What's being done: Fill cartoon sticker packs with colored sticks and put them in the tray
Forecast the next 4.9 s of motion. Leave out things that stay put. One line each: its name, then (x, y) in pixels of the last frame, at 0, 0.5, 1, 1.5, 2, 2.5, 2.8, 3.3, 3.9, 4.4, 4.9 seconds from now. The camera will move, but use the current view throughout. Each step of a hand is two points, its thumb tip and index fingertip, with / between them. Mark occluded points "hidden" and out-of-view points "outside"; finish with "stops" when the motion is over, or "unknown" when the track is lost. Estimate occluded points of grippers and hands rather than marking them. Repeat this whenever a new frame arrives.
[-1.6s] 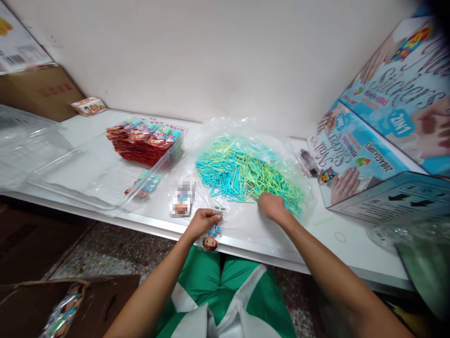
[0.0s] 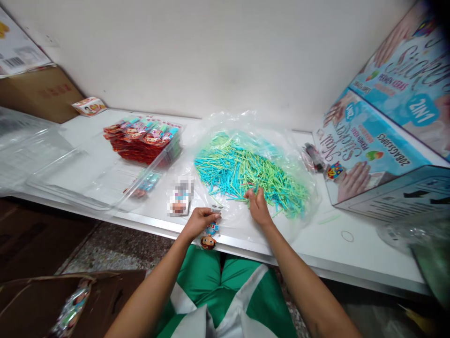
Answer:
clear cartoon sticker pack: (211, 231) (211, 230) (212, 231) (211, 231) (210, 231) (213, 222) (215, 215) (229, 239) (237, 252) (225, 239) (224, 238)
bunch of blue and green sticks: (255, 192) (251, 197) (251, 195) (257, 197) (257, 190) (241, 201) (252, 200) (260, 207) (245, 211) (251, 207) (246, 211)
left hand: (220, 216)/(220, 218) (221, 216)/(221, 216) (221, 216)/(221, 218) (221, 216)/(220, 218) (220, 216)/(220, 219) (242, 225)/(249, 223) (223, 199)/(224, 197) (240, 221)/(238, 222) (238, 222)/(240, 225) (242, 227)/(240, 225) (241, 226)/(239, 225)
right hand: (251, 192)/(249, 193) (249, 197)/(245, 195) (250, 196)/(251, 188) (255, 193)/(266, 174) (253, 188)/(254, 179) (234, 205)/(240, 208) (244, 198)/(244, 203) (268, 181)/(251, 186) (236, 209)/(236, 218) (262, 192)/(243, 205) (260, 192)/(246, 207)

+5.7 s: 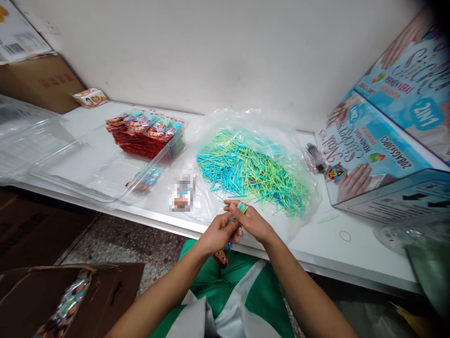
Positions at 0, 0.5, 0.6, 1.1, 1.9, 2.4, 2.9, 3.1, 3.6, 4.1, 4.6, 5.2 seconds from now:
clear cartoon sticker pack: (225, 249) (225, 248) (226, 250) (227, 250) (226, 252) (227, 251) (227, 252) (227, 253) (227, 251) (225, 237) (232, 215) (229, 212)
bunch of blue and green sticks: (241, 209) (234, 212) (235, 212) (237, 213) (236, 214) (237, 215) (237, 217) (238, 218) (240, 216) (228, 214) (231, 215) (228, 212)
left hand: (243, 219)/(243, 229) (239, 217)/(243, 225) (239, 218)/(243, 224) (241, 218)/(244, 225) (242, 220)/(245, 227) (242, 221)/(247, 228) (242, 221)/(247, 230) (242, 222)/(249, 230) (241, 222)/(244, 229) (234, 215)/(240, 220) (234, 232)/(235, 204) (232, 223)/(234, 212)
right hand: (232, 206)/(223, 204) (241, 211)/(241, 218) (242, 212)/(241, 217) (243, 212)/(238, 207) (241, 211)/(240, 208) (244, 213)/(238, 210) (241, 214)/(235, 205) (242, 214)/(235, 206) (240, 214)/(236, 203) (242, 214)/(239, 215) (249, 212)/(245, 211) (241, 207)/(237, 206)

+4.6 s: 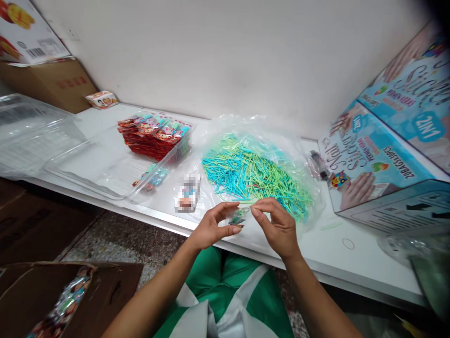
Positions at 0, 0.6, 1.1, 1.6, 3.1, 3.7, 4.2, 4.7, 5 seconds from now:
clear cartoon sticker pack: (238, 217) (235, 214) (231, 213) (238, 216) (133, 163) (142, 174) stops
clear cartoon sticker pack: (188, 193) (188, 193) (188, 193) (188, 193) (188, 193) (188, 193) (186, 193) (217, 216) (227, 235)
left hand: (240, 233)/(241, 206) (238, 224)/(240, 213) (236, 222)/(240, 210) (228, 208)/(235, 202) (138, 153)/(129, 151) (189, 189)/(183, 184) (183, 189)/(179, 192) (212, 203)/(211, 203) (230, 212)/(232, 214)
right hand: (256, 214)/(252, 212) (248, 208)/(245, 207) (245, 208)/(241, 208) (242, 210)/(238, 210) (254, 197)/(252, 194) (248, 202)/(244, 200) (255, 208)/(251, 205) (232, 212)/(231, 209) (231, 223)/(231, 229)

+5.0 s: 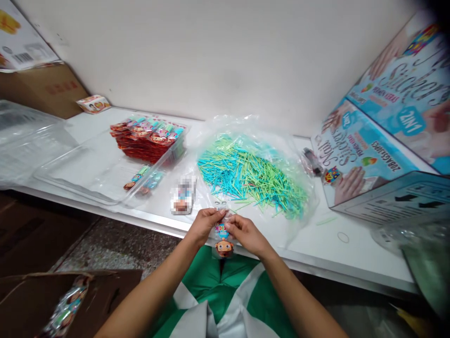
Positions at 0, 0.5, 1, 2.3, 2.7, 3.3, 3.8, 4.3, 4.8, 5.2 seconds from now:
clear cartoon sticker pack: (224, 235) (214, 225) (211, 224) (212, 223) (213, 223) (213, 223) (213, 224) (232, 214) (224, 205) (225, 225)
bunch of blue and green sticks: hidden hidden (242, 186) (261, 188) (259, 198) (259, 199) (255, 193) (242, 202) (253, 206) (250, 206)
left hand: (225, 212)/(228, 214) (218, 207)/(219, 208) (219, 208)/(220, 211) (217, 208)/(218, 209) (218, 208)/(218, 210) (217, 208)/(218, 209) (217, 208)/(218, 209) (239, 204)/(241, 203) (233, 191)/(232, 192) (231, 207)/(232, 208)
right hand: (227, 223)/(228, 228) (227, 205)/(227, 202) (239, 186)/(241, 187) (255, 191)/(250, 196) (254, 198)/(251, 197) (255, 199)/(252, 196) (253, 196)/(251, 197) (242, 206)/(240, 208) (250, 207)/(247, 208) (247, 208)/(244, 209)

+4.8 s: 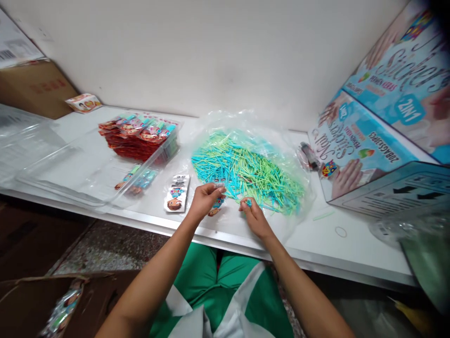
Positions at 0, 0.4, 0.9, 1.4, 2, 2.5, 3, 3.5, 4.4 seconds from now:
clear cartoon sticker pack: (217, 203) (217, 224) (223, 237) (215, 229) (220, 222) (221, 234) (221, 249) (225, 248) (224, 255)
bunch of blue and green sticks: (247, 203) (245, 203) (236, 203) (234, 206) (232, 217) (237, 223) (229, 211) (232, 213) (233, 219)
left hand: (226, 188)/(225, 189) (224, 205)/(226, 205) (230, 213)/(232, 213) (231, 216)/(226, 218) (227, 219)/(227, 220) (235, 229)/(234, 232) (234, 218)/(236, 222) (236, 218)/(239, 223) (238, 223)/(241, 228)
right hand: (245, 204)/(241, 205) (242, 205)/(239, 206) (232, 208)/(233, 212) (234, 212)/(225, 202) (235, 224)/(229, 209) (240, 233)/(225, 211) (237, 199)/(232, 205) (239, 208)/(236, 212) (238, 212)/(234, 211)

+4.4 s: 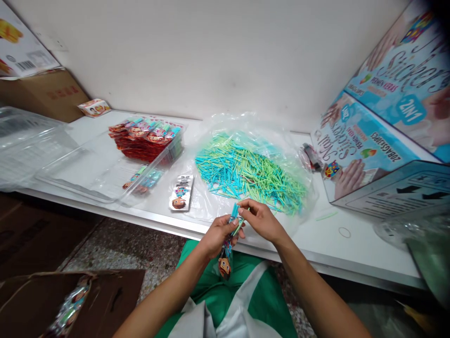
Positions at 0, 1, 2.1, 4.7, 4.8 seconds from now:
clear cartoon sticker pack: (226, 251) (227, 252) (224, 226) (129, 177) (129, 177)
bunch of blue and green sticks: (236, 217) (237, 219) (225, 215) hidden hidden
left hand: (240, 220)/(243, 225) (241, 222)/(245, 228) (234, 221)/(233, 210) (178, 191)/(171, 190) unknown

